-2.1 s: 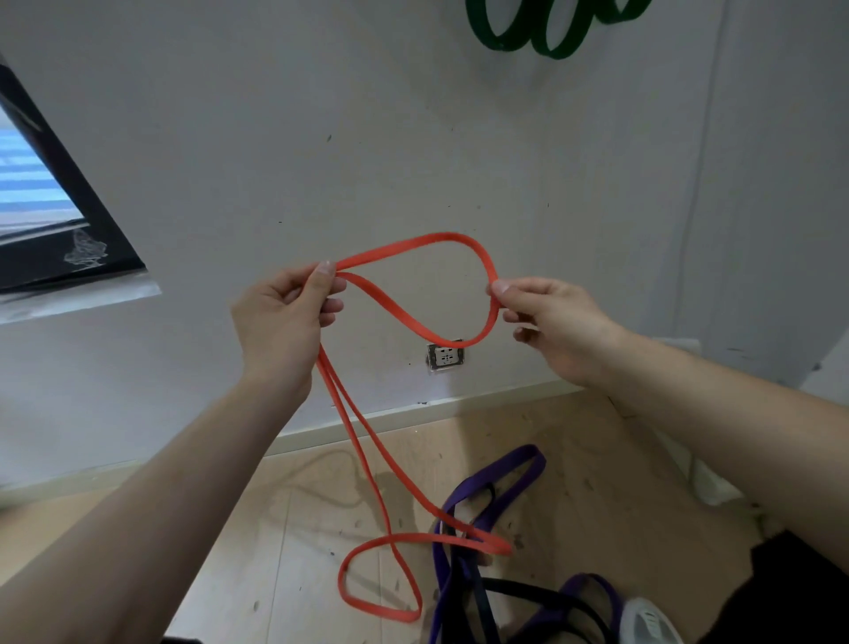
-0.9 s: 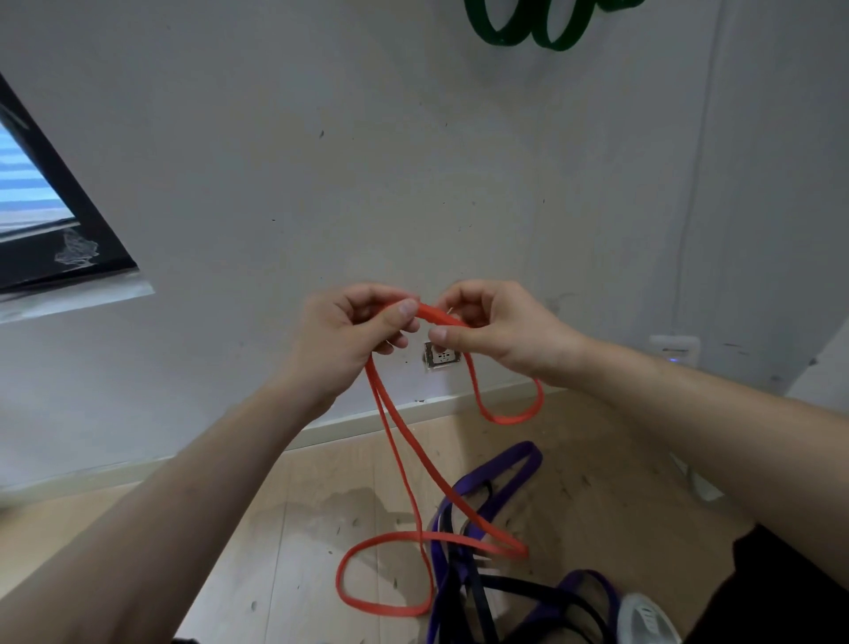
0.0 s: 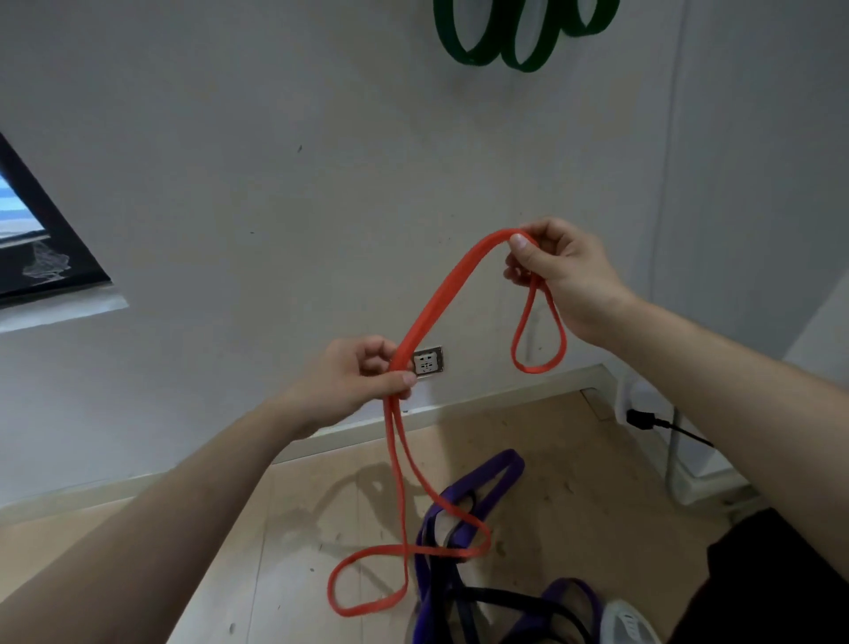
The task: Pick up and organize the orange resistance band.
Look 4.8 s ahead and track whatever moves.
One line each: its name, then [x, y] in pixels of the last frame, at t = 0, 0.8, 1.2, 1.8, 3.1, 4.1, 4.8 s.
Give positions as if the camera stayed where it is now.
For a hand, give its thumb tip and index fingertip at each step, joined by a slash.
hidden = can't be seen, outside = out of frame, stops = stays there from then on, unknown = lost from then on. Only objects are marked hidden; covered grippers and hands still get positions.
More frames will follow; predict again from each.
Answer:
orange resistance band: [397, 378] [417, 435] [408, 342] [414, 265] [415, 394] [393, 377] [405, 359]
left hand: [408, 382]/[406, 372] [403, 302]/[413, 292] [417, 372]/[416, 360] [397, 280]/[408, 267] [423, 317]/[427, 308] [347, 234]/[349, 226] [224, 287]/[234, 287]
right hand: [513, 245]/[512, 244] [428, 309]/[425, 300] [456, 236]/[460, 233] [441, 308]/[436, 286] [439, 295]/[434, 291] [374, 391]/[373, 382] [418, 383]/[413, 377]

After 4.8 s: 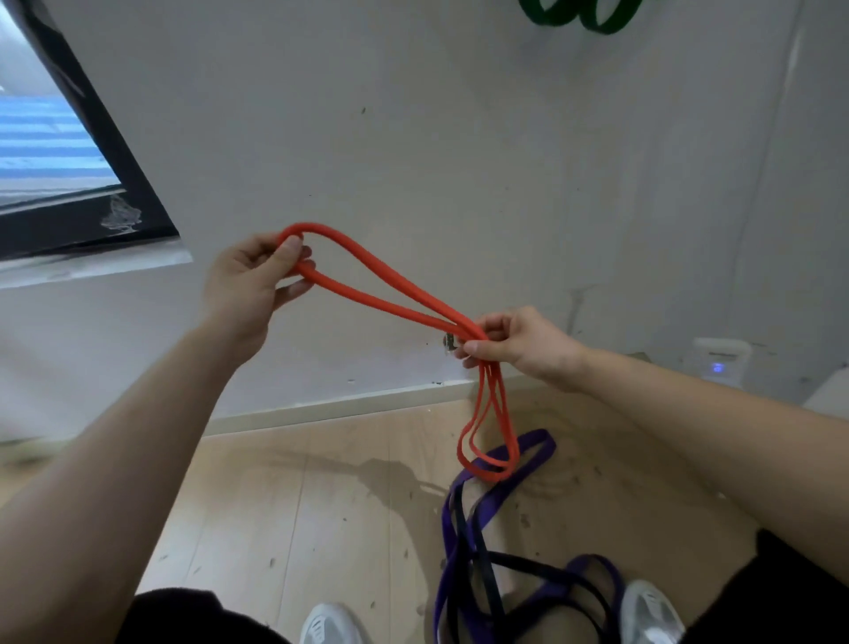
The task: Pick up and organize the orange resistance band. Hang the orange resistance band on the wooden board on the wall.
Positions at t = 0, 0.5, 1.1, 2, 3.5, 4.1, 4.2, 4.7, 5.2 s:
orange resistance band: [458, 325] [471, 308] [484, 304] [459, 267] outside outside [404, 55] stops
left hand: [295, 243]/[303, 243] [380, 386]/[382, 368] [480, 311]/[478, 310] [425, 322]/[424, 316] outside outside outside [427, 322]/[426, 328] [467, 562]/[469, 557]
right hand: [467, 350]/[462, 344] [482, 316]/[478, 305] [490, 339]/[486, 325] [502, 273]/[497, 259] outside outside [439, 33]/[450, 21] [496, 324]/[492, 320] [530, 544]/[537, 534]

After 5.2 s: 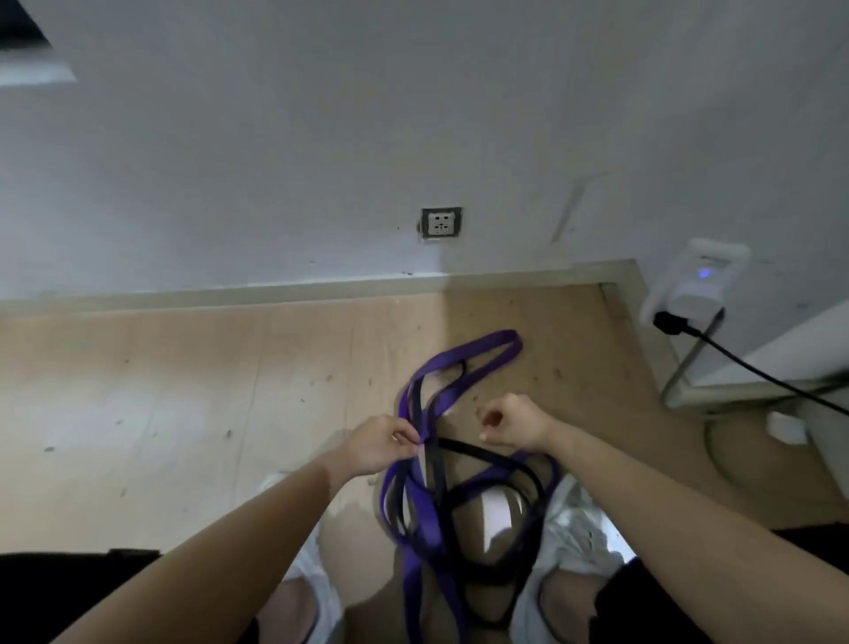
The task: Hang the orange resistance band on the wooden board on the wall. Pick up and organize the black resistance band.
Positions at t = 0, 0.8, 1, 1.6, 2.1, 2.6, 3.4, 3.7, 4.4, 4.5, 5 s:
black resistance band: [458, 502] [461, 506] [451, 464] [482, 344] [382, 168] [322, 205] [328, 242] [432, 319] [380, 287] [393, 305] [439, 265]
left hand: [415, 453]/[418, 449] [390, 481]/[390, 480] [417, 425]/[415, 406] [485, 330]/[492, 326] [359, 49]/[386, 88] [359, 162]/[358, 170] [371, 93]/[398, 169] [362, 142]/[393, 211] [411, 149]/[415, 142] [401, 127]/[410, 122] [299, 53]/[318, 61]
right hand: [479, 442]/[488, 432] [497, 431]/[497, 432] [476, 382]/[479, 381] [634, 64]/[648, 73] [565, 135]/[553, 163] [517, 147]/[494, 163] [415, 201]/[410, 186] [432, 165]/[418, 185] [402, 238]/[399, 214] [393, 233]/[387, 214] [429, 244]/[425, 233]

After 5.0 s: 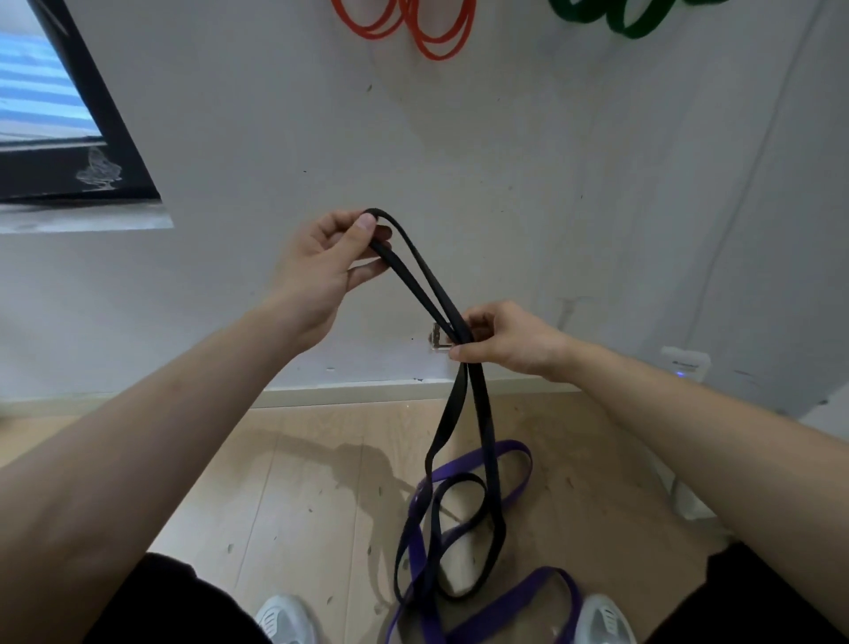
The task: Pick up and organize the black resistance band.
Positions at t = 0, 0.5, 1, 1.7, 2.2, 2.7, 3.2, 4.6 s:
black resistance band: [467, 372] [514, 328] [511, 363] [494, 377] [495, 273] [493, 267] [454, 384] [480, 395]
left hand: [367, 224]/[378, 227] [405, 309]/[412, 286] [460, 318]/[434, 234] [442, 255]/[454, 257] [368, 275]/[383, 278] [431, 317]/[441, 307] [464, 277]/[459, 282] [480, 294]/[471, 296]
right hand: [451, 353]/[448, 345] [510, 255]/[507, 235] [491, 304]/[482, 289] [479, 367]/[480, 359] [517, 303]/[515, 297] [502, 278]/[492, 261] [462, 350]/[463, 340] [474, 338]/[472, 322]

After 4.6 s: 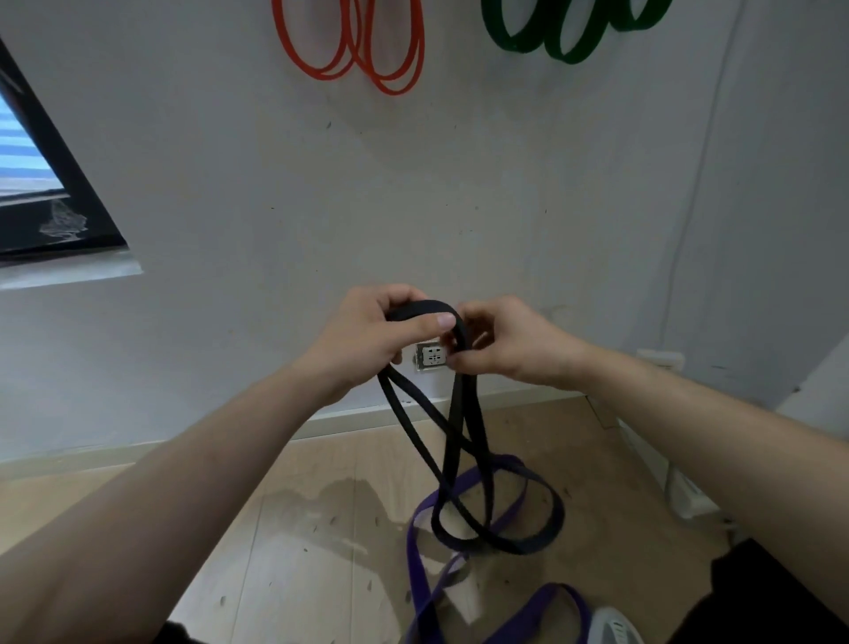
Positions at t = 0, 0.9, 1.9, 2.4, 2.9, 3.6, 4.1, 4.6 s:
black resistance band: [459, 418] [428, 285] [420, 301] [424, 345] [376, 347] [349, 328] [357, 347] [352, 333]
left hand: [449, 318]/[442, 320] [399, 323]/[392, 317] [387, 311]/[386, 295] [402, 292]/[405, 290] [361, 264]/[366, 264] [316, 272]/[318, 280] [307, 323]/[307, 331] [341, 320]/[342, 317]
right hand: [450, 361]/[446, 346] [466, 318]/[455, 301] [459, 348]/[461, 332] [447, 384]/[437, 361] [416, 427]/[422, 411] [441, 360]/[436, 366] [494, 333]/[493, 342] [502, 396]/[491, 383]

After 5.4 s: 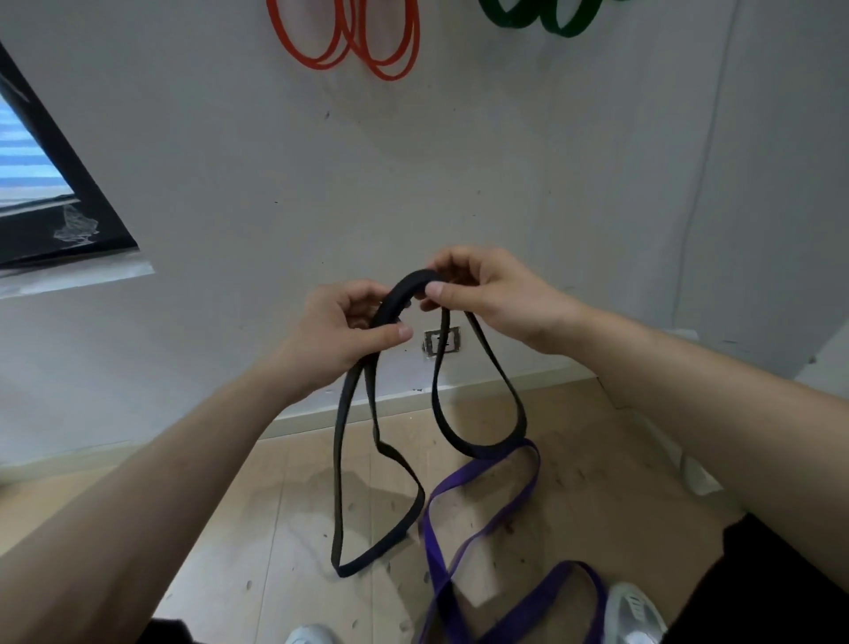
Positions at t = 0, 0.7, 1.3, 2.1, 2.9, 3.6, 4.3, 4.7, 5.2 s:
black resistance band: [405, 292] [449, 238] [460, 354] [445, 329] [439, 330] [454, 306] [479, 314] [460, 285] [410, 137]
left hand: [409, 332]/[407, 307] [396, 277]/[396, 268] [452, 227]/[460, 215] [447, 247]/[447, 232] [388, 193]/[391, 186] [327, 329]/[334, 320] [475, 326]/[474, 312] [452, 296]/[453, 284] [374, 154]/[372, 132]
right hand: [430, 290]/[420, 285] [516, 270]/[511, 267] [476, 310]/[463, 294] [447, 316]/[442, 297] [426, 365]/[417, 354] [486, 321]/[480, 314] [478, 332]/[479, 306] [472, 338]/[470, 324] [448, 170]/[447, 159]

